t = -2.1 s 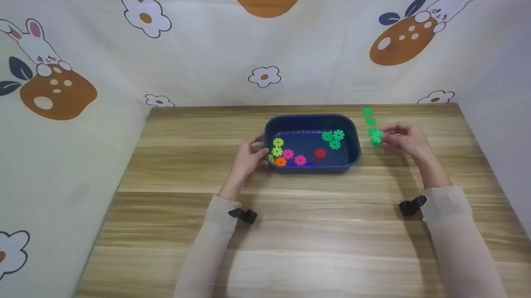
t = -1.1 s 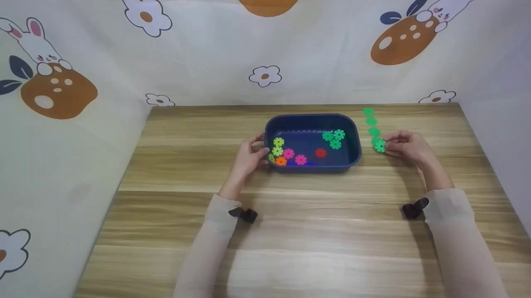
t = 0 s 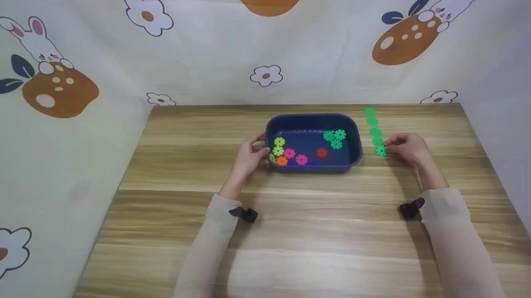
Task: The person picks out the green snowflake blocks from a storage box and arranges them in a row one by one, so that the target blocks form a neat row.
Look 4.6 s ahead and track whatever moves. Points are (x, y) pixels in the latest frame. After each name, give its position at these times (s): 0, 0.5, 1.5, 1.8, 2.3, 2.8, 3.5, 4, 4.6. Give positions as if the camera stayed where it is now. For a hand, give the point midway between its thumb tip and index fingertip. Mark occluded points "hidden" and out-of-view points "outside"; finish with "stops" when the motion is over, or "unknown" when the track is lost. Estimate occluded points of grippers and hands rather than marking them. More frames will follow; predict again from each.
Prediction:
green snowflake block: (340, 134) (340, 134) (340, 134) (340, 134) (340, 134) (340, 134) (340, 134) (323, 143) (318, 147)
green snowflake block: (329, 136) (329, 136) (329, 136) (329, 136) (329, 136) (329, 136) (329, 136) (318, 138) (314, 141)
right hand: (381, 151) (383, 151) (380, 133) (375, 128) (364, 121) (347, 118) (322, 124) (314, 139) (316, 150)

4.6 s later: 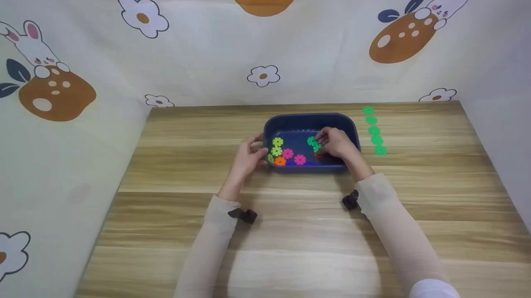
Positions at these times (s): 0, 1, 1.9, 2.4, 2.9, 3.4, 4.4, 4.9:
green snowflake block: (317, 147) (309, 151) (319, 136) (348, 132) (371, 138) (381, 146) (384, 156) (385, 159)
right hand: (314, 149) (308, 149) (320, 134) (349, 130) (372, 137) (383, 145) (385, 156) (384, 159)

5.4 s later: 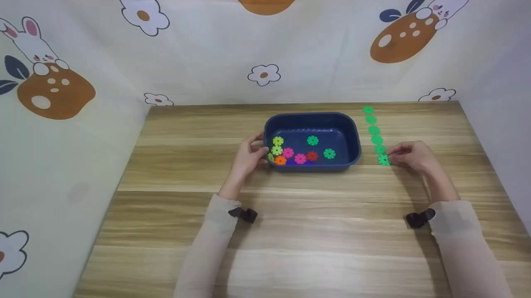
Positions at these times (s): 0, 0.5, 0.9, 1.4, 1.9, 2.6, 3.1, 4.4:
right hand: (385, 159) (385, 160) (386, 156) (383, 145) (366, 135) (338, 131) (324, 132) (311, 142)

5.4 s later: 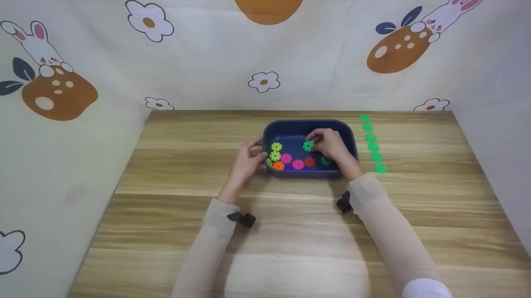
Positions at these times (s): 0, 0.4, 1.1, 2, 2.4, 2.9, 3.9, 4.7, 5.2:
green snowflake block: (308, 146) (309, 141) (320, 134) (359, 140) (374, 148) (383, 160) (385, 179) stops
right hand: (307, 148) (308, 141) (322, 132) (359, 139) (375, 147) (384, 160) (383, 178) (386, 180) (383, 164)

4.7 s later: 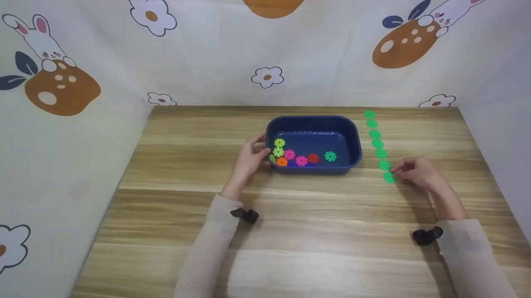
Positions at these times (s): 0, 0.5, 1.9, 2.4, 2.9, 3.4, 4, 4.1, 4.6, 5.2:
green snowflake block: (330, 156) (330, 156) (330, 156) (330, 156) (319, 159) (316, 159) (313, 162) (312, 163) (309, 156) (316, 147)
right hand: (390, 176) (388, 161) (336, 139) (320, 143) (314, 158) (316, 163) (314, 164) (313, 164) (307, 158) (316, 147)

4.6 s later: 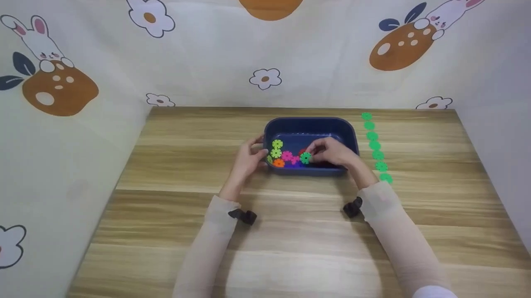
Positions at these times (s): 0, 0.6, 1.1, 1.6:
green snowflake block: (306, 157) (313, 149) (353, 157) (382, 180)
right hand: (305, 160) (313, 148) (353, 156) (382, 178)

